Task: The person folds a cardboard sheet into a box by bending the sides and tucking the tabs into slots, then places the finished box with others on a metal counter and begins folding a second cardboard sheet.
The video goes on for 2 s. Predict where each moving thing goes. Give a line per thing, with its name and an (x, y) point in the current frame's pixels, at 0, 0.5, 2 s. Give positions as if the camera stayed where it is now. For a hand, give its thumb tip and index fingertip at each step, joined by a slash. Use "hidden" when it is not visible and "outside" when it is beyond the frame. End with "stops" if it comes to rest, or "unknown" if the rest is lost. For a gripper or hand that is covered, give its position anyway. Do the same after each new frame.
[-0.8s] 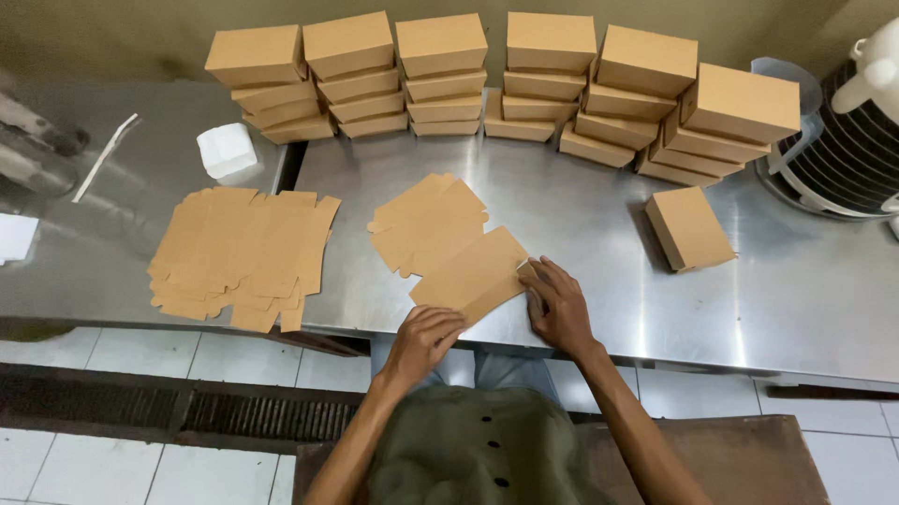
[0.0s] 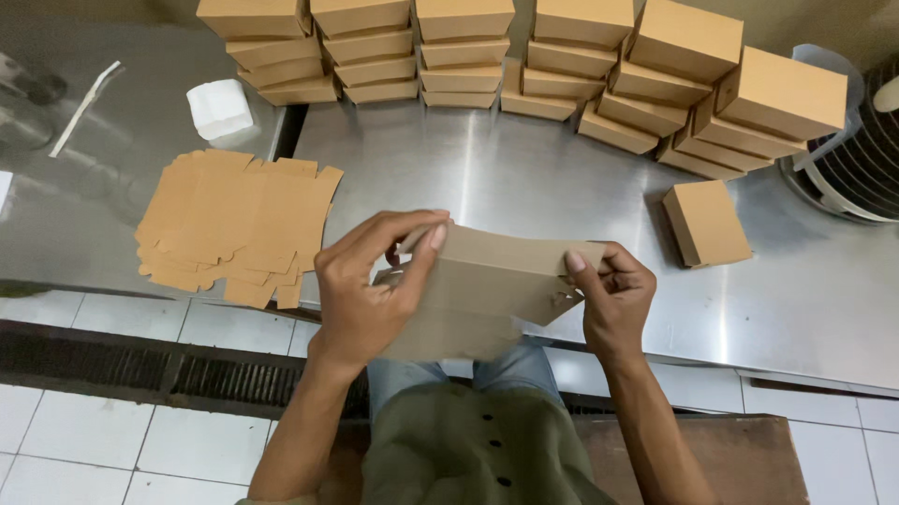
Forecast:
left hand: (442, 229)/(451, 219) (479, 286)/(479, 249) (506, 310)/(509, 260)
right hand: (574, 255)/(574, 254) (539, 238)/(533, 235) (518, 284)/(517, 255)

